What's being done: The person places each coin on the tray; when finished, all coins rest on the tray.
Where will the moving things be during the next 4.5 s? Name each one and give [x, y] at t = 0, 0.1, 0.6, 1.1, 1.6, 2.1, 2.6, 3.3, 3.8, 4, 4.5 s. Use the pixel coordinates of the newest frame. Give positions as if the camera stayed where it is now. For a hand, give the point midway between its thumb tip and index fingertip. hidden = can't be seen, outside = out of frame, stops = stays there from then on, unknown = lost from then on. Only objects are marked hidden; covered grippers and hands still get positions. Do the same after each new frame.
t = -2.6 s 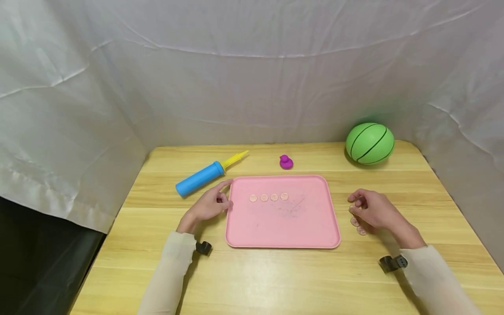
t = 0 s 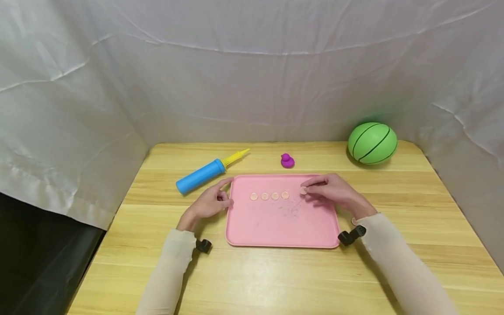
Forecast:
right hand: [306, 189] [303, 189] [299, 191] [304, 187] [318, 187] [342, 189] [369, 203] [379, 216] [381, 217] [381, 217] [378, 213]

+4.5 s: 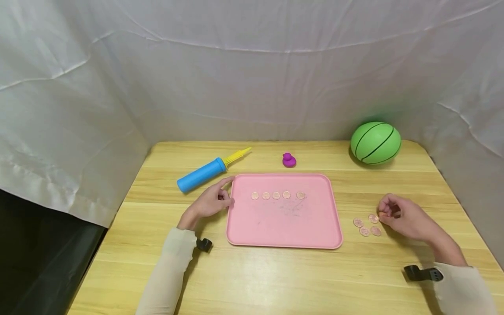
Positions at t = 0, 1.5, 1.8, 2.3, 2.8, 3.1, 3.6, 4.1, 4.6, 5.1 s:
pale pink coin: [382, 215] [299, 206] [286, 204] [271, 203] [260, 203] [257, 205] stops
right hand: [381, 214] [303, 205] [291, 202] [274, 198] [262, 198] [257, 201] [260, 198] [290, 196] [327, 198] [357, 206]

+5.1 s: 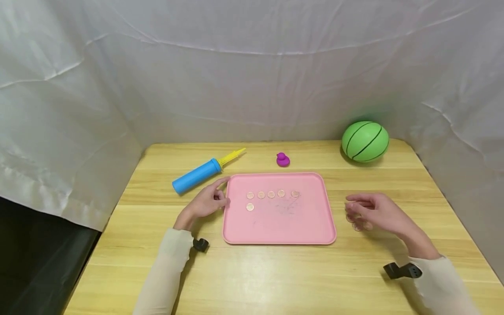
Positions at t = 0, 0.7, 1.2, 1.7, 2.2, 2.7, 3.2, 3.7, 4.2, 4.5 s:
pale pink coin: [350, 218] [350, 218] [348, 218] [348, 217] [339, 207] [322, 202] [297, 202] [274, 204] [264, 204] [261, 206]
right hand: [349, 202] [350, 216] [350, 220] [349, 219] [341, 204] [324, 198] [300, 201] [277, 202] [263, 202] [262, 201]

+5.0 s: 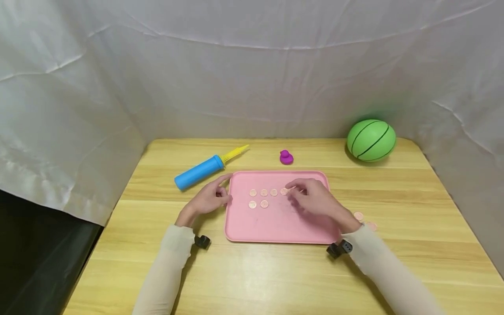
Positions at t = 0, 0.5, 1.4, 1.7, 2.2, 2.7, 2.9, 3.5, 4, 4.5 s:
pale pink coin: [358, 216] [358, 216] [358, 216] [358, 216] [357, 215] [350, 213] [344, 210] [322, 204] [301, 201] [287, 203]
right hand: [290, 191] [329, 189] [357, 212] [357, 214] [355, 213] [346, 213] [343, 207] [325, 203] [303, 199] [289, 201]

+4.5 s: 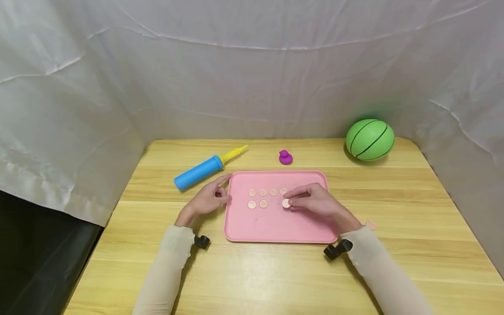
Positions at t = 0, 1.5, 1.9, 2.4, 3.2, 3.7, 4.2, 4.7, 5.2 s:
pale pink coin: [286, 203] [276, 203] stops
pale pink coin: [370, 225] [370, 225] [370, 225] [370, 225] [370, 225] [370, 225] [370, 225] [370, 224] [363, 207]
right hand: [288, 200] [292, 195] [309, 197] [338, 195] [373, 206] [368, 219] [366, 218] [367, 223] [364, 203]

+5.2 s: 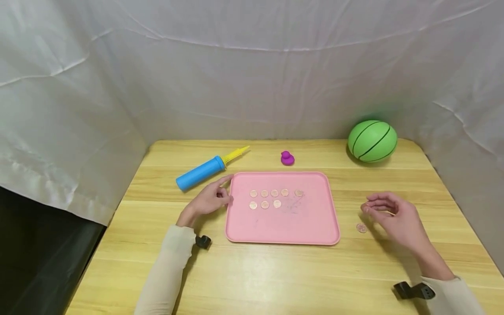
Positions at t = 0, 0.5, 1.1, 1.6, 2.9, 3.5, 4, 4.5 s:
pale pink coin: [365, 208] [338, 203] [309, 197] [292, 198] [288, 203] stops
right hand: [366, 204] [344, 196] [315, 193] [296, 192] [313, 186] [345, 202] [361, 224] [361, 230]

